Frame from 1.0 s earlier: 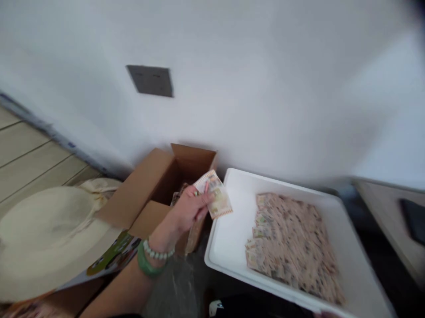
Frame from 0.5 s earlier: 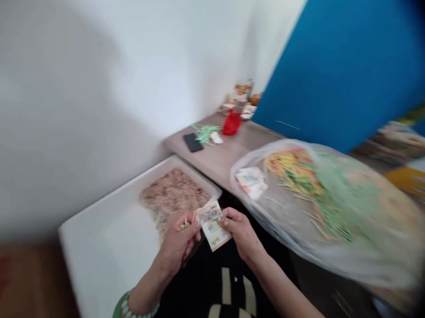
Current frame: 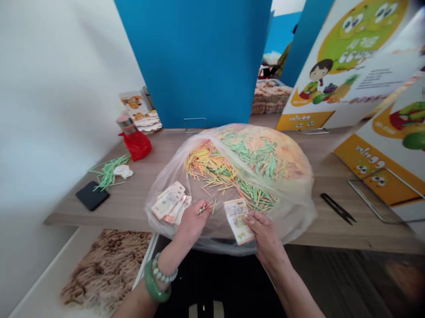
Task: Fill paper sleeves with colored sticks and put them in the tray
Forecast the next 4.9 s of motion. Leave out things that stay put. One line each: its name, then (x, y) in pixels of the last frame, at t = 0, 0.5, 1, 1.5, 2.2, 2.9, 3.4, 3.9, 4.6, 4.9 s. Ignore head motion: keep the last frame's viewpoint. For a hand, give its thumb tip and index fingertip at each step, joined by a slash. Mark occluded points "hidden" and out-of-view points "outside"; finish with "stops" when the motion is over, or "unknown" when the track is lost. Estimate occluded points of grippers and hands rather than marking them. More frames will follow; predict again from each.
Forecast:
printed paper sleeve: (239, 221) (242, 205) (209, 221) (191, 233) (205, 241) (201, 230) (232, 217) (210, 215) (202, 214) (201, 217)
small bunch of colored sticks: hidden hidden hidden (212, 204) (209, 202) (227, 197) (228, 210) (233, 203) (219, 196) (202, 198)
left hand: (209, 211)/(207, 217) (225, 198)/(225, 189) (214, 213)/(211, 215) (189, 233)/(188, 240) (201, 239)/(201, 246) (198, 228)/(203, 229) (229, 218)/(230, 221) (208, 209)/(212, 206) (204, 214)/(199, 220) (206, 214)/(198, 221)
right hand: (243, 217)/(245, 224) (249, 206)/(252, 213) (215, 223)/(216, 221) (218, 215)/(212, 204) (214, 203)/(212, 199) (223, 200)/(224, 202) (222, 207)/(223, 205) (230, 200)/(228, 199) (220, 189)/(222, 188) (204, 189)/(203, 193)

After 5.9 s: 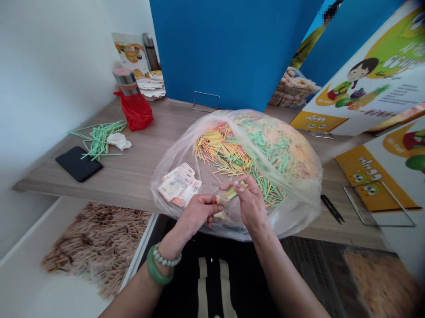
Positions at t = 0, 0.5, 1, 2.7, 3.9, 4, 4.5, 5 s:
printed paper sleeve: (220, 209) (221, 206) (224, 195) hidden (136, 177) stops
printed paper sleeve: hidden hidden hidden (175, 180) (183, 184) (186, 182) (210, 205) (208, 203)
small bunch of colored sticks: (232, 192) (225, 195) (230, 184) hidden hidden hidden hidden hidden
left hand: (227, 206)/(222, 209) (230, 203)/(226, 206) (228, 186)/(232, 183) unknown
right hand: (236, 183)/(236, 186) (224, 190)/(223, 194) (233, 190)/(230, 183) (176, 192)/(177, 186) (201, 180)/(200, 171) (216, 174)/(219, 162) (222, 168)/(223, 165) unknown

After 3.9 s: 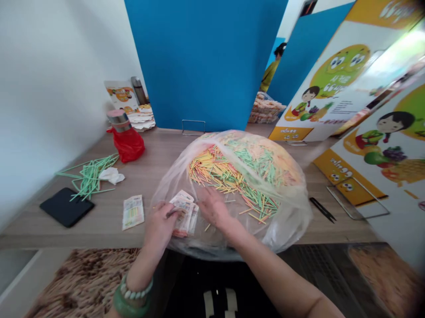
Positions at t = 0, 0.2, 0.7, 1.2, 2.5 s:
printed paper sleeve: (181, 210) (185, 208) (212, 227) (208, 225) (230, 243)
left hand: (178, 210)/(177, 215) (187, 208)/(184, 217) (213, 218)/(216, 221) (210, 217)/(209, 225) (231, 231)/(232, 236)
right hand: (199, 203)/(197, 194) (212, 195)/(213, 182) (218, 187)/(217, 184) unknown

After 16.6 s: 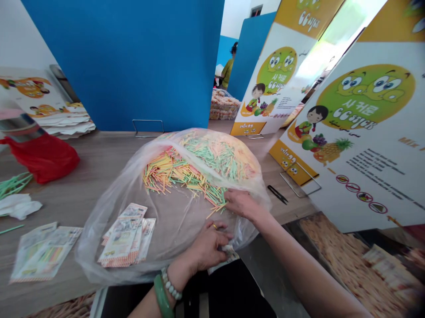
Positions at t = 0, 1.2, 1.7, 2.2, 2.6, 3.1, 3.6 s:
printed paper sleeve: (224, 256) (222, 256) (185, 247) (197, 236) (186, 233) (197, 253) (170, 248)
small bunch of colored sticks: hidden hidden (196, 214) (199, 212) (202, 210) (201, 206) (201, 201)
left hand: (226, 260)/(229, 260) (227, 257)/(227, 255) (188, 241)/(185, 247) (190, 234)/(195, 236) (193, 226)/(192, 222) (205, 247)/(198, 249) (179, 240)/(177, 237)
right hand: (228, 202)/(227, 204) (234, 187)/(231, 185) (191, 218)/(189, 218) unknown

